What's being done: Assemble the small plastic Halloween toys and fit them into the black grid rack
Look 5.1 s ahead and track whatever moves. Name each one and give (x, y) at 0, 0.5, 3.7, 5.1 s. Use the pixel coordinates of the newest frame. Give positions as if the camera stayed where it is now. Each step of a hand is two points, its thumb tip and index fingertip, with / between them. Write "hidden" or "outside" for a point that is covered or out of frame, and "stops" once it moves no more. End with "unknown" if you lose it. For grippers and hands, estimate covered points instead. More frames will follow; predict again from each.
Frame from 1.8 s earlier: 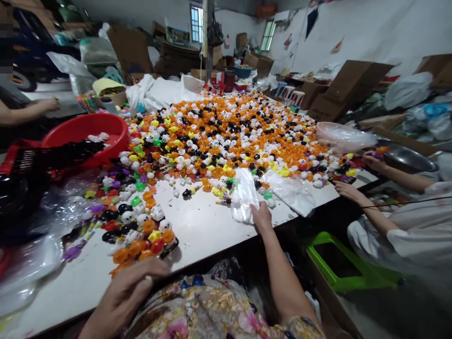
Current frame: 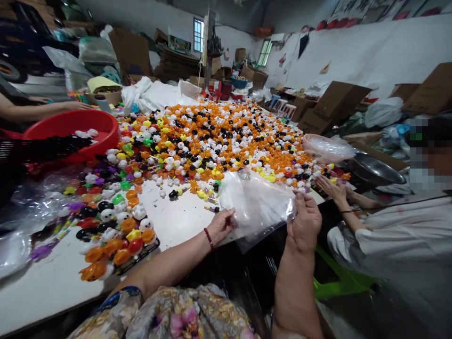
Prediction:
clear plastic bag: (256, 204) (231, 211) hidden outside
clear plastic bag: hidden hidden (193, 226) (151, 229)
left hand: (237, 206)/(231, 212) (213, 205)/(206, 210) unknown
right hand: (295, 193)/(293, 193) (254, 231)/(257, 224) (227, 207)/(227, 209) (115, 273)/(102, 249)

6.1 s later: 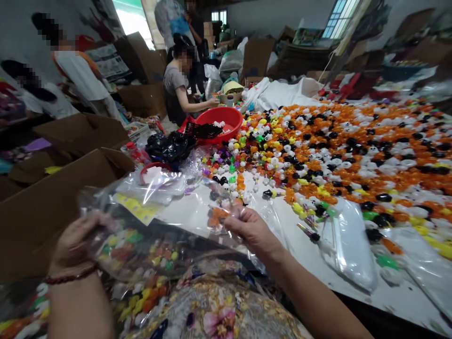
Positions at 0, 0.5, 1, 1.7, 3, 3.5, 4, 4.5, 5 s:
clear plastic bag: (166, 231) (169, 263) (168, 252) (183, 203) (241, 116) (225, 166) (219, 165) (227, 165) (228, 165)
left hand: (109, 209)/(114, 224) (169, 250)/(183, 246) (160, 228)/(137, 238) (135, 190)/(143, 195) (204, 108)/(219, 122) (211, 169)/(214, 178) (214, 188)/(213, 191) (217, 191)/(218, 192) (220, 191)/(220, 190)
right hand: (221, 219)/(231, 228) (163, 284)/(182, 261) (177, 239)/(190, 232) (215, 196)/(207, 199) (267, 114)/(264, 112) (247, 177)/(248, 179) (241, 191)/(236, 190) (241, 195)/(238, 195) (241, 196)/(239, 193)

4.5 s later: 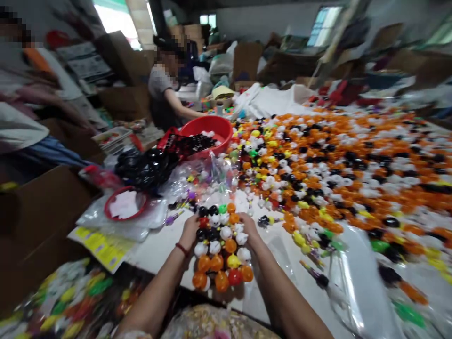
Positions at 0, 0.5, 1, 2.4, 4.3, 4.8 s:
black grid rack filled with Halloween toys: (220, 247) (221, 250) (223, 258) (227, 239) (227, 239) (232, 248)
clear plastic bag: (215, 184) (217, 183) (221, 188) (225, 187) (239, 224) (238, 242)
small white paper label: hidden hidden hidden hidden (125, 203) (124, 213)
right hand: (233, 223)/(229, 222) (233, 225)/(230, 219) (235, 224)/(234, 226) (249, 218)/(247, 223) unknown

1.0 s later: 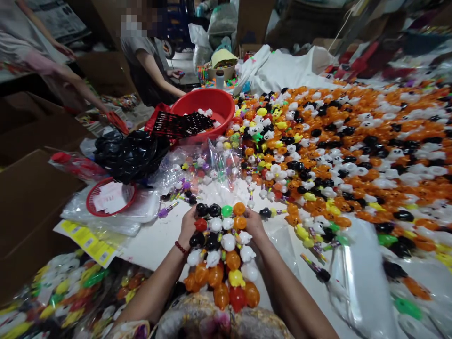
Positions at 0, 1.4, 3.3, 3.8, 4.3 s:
black grid rack filled with Halloween toys: (221, 254) (225, 244) (225, 244) (231, 250) (234, 245)
clear plastic bag: (220, 175) (225, 175) (239, 216) (237, 234) (235, 225)
small white paper label: hidden hidden (113, 194) (107, 209) (246, 291)
right hand: (235, 215)/(234, 216) (251, 212)/(248, 217) unknown

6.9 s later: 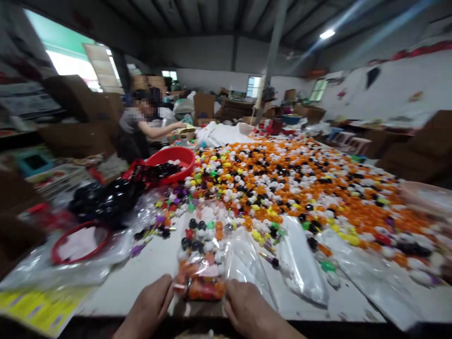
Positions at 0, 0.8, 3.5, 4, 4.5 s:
black grid rack filled with Halloween toys: (201, 259) (179, 238) outside hidden hidden
clear plastic bag: (201, 252) (197, 212) outside hidden hidden
clear plastic bag: (247, 264) (247, 264) (247, 264) (247, 264) (235, 266)
left hand: (172, 279)/(170, 292) (123, 193)/(114, 213) unknown
right hand: (228, 297)/(224, 294) (177, 176)/(181, 194) outside (168, 306)/(161, 304) (252, 283)/(255, 265)

